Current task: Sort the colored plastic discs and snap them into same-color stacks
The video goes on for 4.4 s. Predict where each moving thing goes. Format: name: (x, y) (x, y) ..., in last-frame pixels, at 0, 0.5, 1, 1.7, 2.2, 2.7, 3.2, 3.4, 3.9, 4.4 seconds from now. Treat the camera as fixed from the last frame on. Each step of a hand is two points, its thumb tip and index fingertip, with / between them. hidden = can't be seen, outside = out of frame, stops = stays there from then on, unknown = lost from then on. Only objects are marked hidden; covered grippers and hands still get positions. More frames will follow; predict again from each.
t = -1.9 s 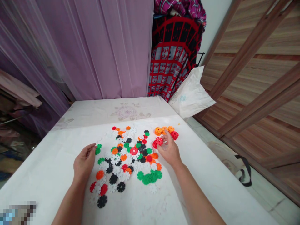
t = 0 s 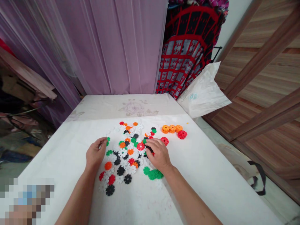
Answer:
red plastic wheel disc: (141, 146) (141, 147) (165, 140) (164, 140) (164, 140) (164, 139) (172, 135) (173, 135) stops
stack of red wheel discs: (165, 142) (165, 142) (165, 142) (165, 142) (164, 142) (164, 142) (171, 138) (173, 137) stops
right hand: (148, 147)/(144, 145) (141, 150)/(138, 144) (166, 142)/(169, 132) (165, 143)/(167, 133) (161, 145)/(167, 132) (162, 144)/(168, 133) (169, 139)/(177, 132) (170, 139)/(178, 132) (171, 136)/(180, 133) (173, 147)/(170, 143)

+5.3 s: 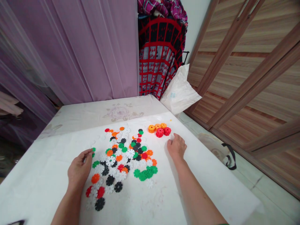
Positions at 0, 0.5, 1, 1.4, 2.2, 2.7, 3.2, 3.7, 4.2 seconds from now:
pile of mixed-color snowflake discs: (121, 161) (121, 161) (121, 161) (121, 161) (120, 161) (120, 159) (124, 156) stops
left hand: (90, 153)/(92, 151) (90, 153)/(92, 151) (91, 153)/(91, 151) (90, 152)/(92, 151) (91, 153)/(93, 150) (103, 169)/(102, 157) (125, 170)/(121, 158) (140, 163)/(140, 151) (129, 169)/(123, 155)
right hand: (171, 140)/(173, 134) (172, 137)/(169, 133) (172, 137)/(168, 133) (173, 138)/(170, 133) (145, 164)/(141, 155) (139, 157)/(135, 151) (157, 152)/(153, 149) (159, 150)/(156, 149) (149, 159)/(147, 151)

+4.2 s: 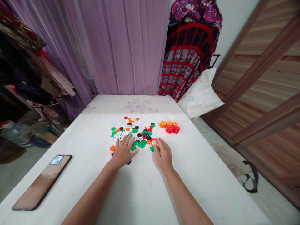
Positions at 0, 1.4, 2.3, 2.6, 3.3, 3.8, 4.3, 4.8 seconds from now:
white plastic wheel disc: hidden hidden hidden (129, 140) (128, 141) (129, 140) (160, 135) (160, 136)
left hand: (137, 149)/(134, 138) (108, 137)/(109, 134) (111, 139)/(114, 137) (107, 137)/(110, 134) stops
right hand: (154, 146)/(154, 139) (161, 144)/(157, 143) (156, 144)/(153, 141) (137, 145)/(133, 142) (130, 144)/(127, 136) (130, 143)/(126, 135) (159, 138)/(163, 130) (159, 138)/(158, 129)

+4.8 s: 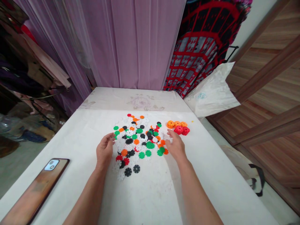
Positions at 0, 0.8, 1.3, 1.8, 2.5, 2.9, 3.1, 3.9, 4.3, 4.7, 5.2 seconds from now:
white plastic wheel disc: (130, 133) (129, 133) (161, 133) (170, 139) stops
right hand: (166, 140)/(165, 130) (129, 136)/(128, 125) (159, 138)/(163, 125) (169, 142)/(171, 131) (169, 143)/(171, 132) (168, 141)/(167, 135) (156, 142)/(152, 140) (146, 140)/(142, 141) (147, 147)/(143, 146) (144, 145)/(144, 143) (144, 145)/(144, 138)

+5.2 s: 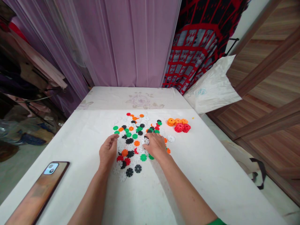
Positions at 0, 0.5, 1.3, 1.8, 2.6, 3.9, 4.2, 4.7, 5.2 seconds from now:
white plastic wheel disc: (146, 141) (143, 140) (173, 135) (171, 137) stops
left hand: (116, 138)/(118, 135) (116, 138)/(118, 136) (116, 138)/(117, 135) (116, 138)/(118, 135) (116, 138)/(118, 136) (116, 138)/(117, 136) (115, 138)/(117, 136) (110, 137)/(112, 134) (112, 138)/(114, 135)
right hand: (145, 144)/(145, 137) (145, 144)/(142, 134) (172, 137)/(176, 129) (171, 141)/(173, 131) (172, 139)/(169, 135) (148, 147)/(145, 145) (146, 137)/(145, 132) (136, 133)/(133, 128) (128, 147)/(125, 145)

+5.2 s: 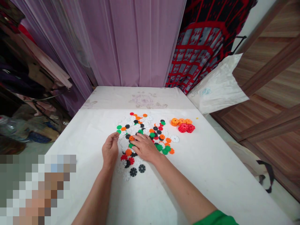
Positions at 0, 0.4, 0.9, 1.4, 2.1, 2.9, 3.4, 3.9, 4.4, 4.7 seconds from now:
white plastic wheel disc: (175, 139) (175, 139) (175, 139) (175, 139) (175, 139) (182, 138) (194, 135) stops
left hand: (116, 137)/(118, 134) (121, 139)/(122, 134) (140, 165)/(138, 147) (139, 155)/(136, 144) (130, 144)/(131, 138) (131, 144)/(132, 139) (132, 144)/(132, 139) (132, 145)/(132, 139) (132, 145)/(132, 139) (124, 143)/(127, 138)
right hand: (132, 147)/(129, 144) (151, 151)/(147, 147) (151, 152)/(147, 146) (163, 155)/(159, 153) (178, 144)/(177, 138) (182, 140)/(187, 133) (192, 137)/(197, 131) (192, 137)/(197, 129) (191, 137)/(197, 129) (198, 140)/(201, 133)

